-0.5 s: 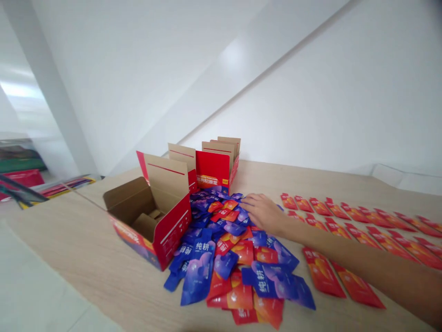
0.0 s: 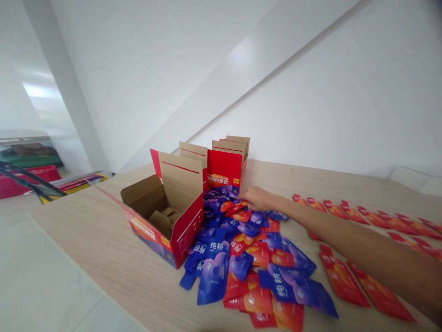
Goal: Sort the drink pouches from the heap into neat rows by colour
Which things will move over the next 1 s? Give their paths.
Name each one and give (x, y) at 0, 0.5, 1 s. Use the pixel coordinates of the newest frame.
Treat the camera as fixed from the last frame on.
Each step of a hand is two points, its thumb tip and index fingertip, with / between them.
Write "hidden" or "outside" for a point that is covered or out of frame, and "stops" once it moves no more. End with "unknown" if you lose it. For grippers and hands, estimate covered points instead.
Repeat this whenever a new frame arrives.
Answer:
red-orange drink pouch: (236, 205) (346, 208) (415, 289)
right hand: (249, 205)/(238, 201) (364, 216)/(350, 211) (421, 309)/(416, 303)

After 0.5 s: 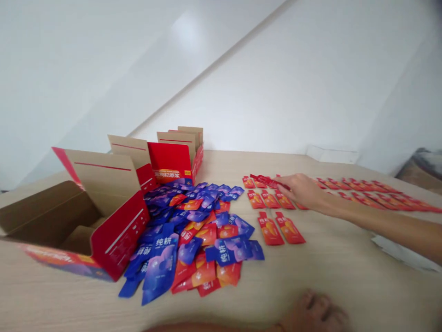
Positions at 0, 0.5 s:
red-orange drink pouch: (267, 182) (307, 226)
left hand: outside/(349, 330) outside
right hand: (278, 185)/(273, 183) (310, 236)/(309, 234)

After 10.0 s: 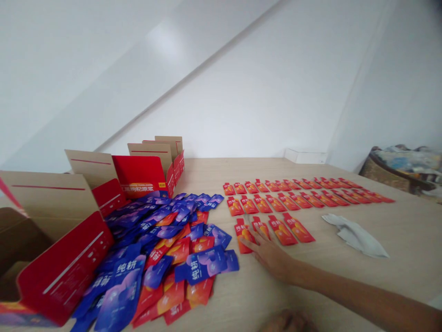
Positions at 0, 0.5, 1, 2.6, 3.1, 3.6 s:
red-orange drink pouch: (244, 237) (246, 236) (253, 239) hidden hidden (162, 215)
right hand: (255, 250)/(242, 240) (263, 249)/(248, 242) (273, 234)/(280, 218) unknown

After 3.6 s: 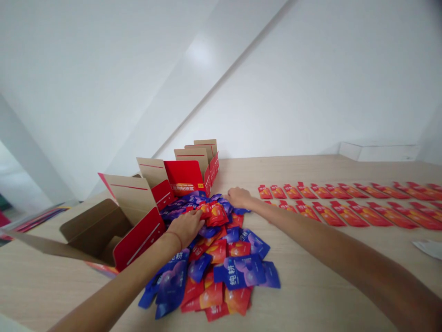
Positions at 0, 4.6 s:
red-orange drink pouch: (202, 212) (191, 220)
left hand: (201, 220)/(201, 215) outside

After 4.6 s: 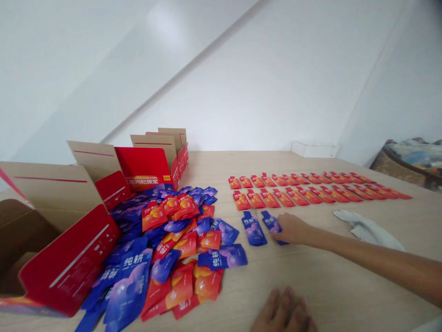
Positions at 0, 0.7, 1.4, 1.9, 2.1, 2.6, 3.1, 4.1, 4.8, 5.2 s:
blue-purple drink pouch: (227, 257) (227, 257) (227, 257) (227, 257) (226, 259) (219, 264) (246, 248) (289, 224) stops
right hand: (275, 233)/(280, 228) (262, 248)/(251, 229) (277, 245)/(269, 227) (254, 245)/(246, 227) (236, 270)/(228, 246) (234, 266)/(230, 261) unknown

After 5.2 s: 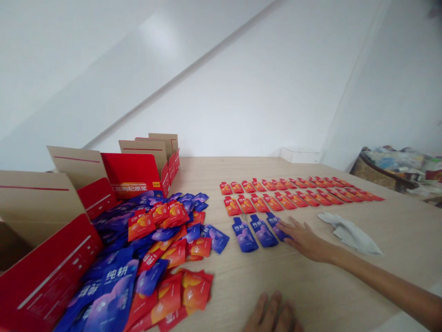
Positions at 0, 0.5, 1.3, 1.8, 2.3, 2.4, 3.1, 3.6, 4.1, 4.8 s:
blue-purple drink pouch: (216, 239) (216, 239) (210, 236) (229, 213) (296, 224) (294, 224) (297, 225) (293, 224) (293, 224) (296, 230)
right hand: (286, 240)/(274, 227) (259, 246)/(246, 237) (214, 249)/(210, 238) (241, 221)/(232, 214) (298, 228)/(296, 222) (296, 228)/(294, 222) (282, 241)/(273, 229) (293, 235)/(287, 225) (290, 232)/(284, 223) (200, 265)/(196, 234)

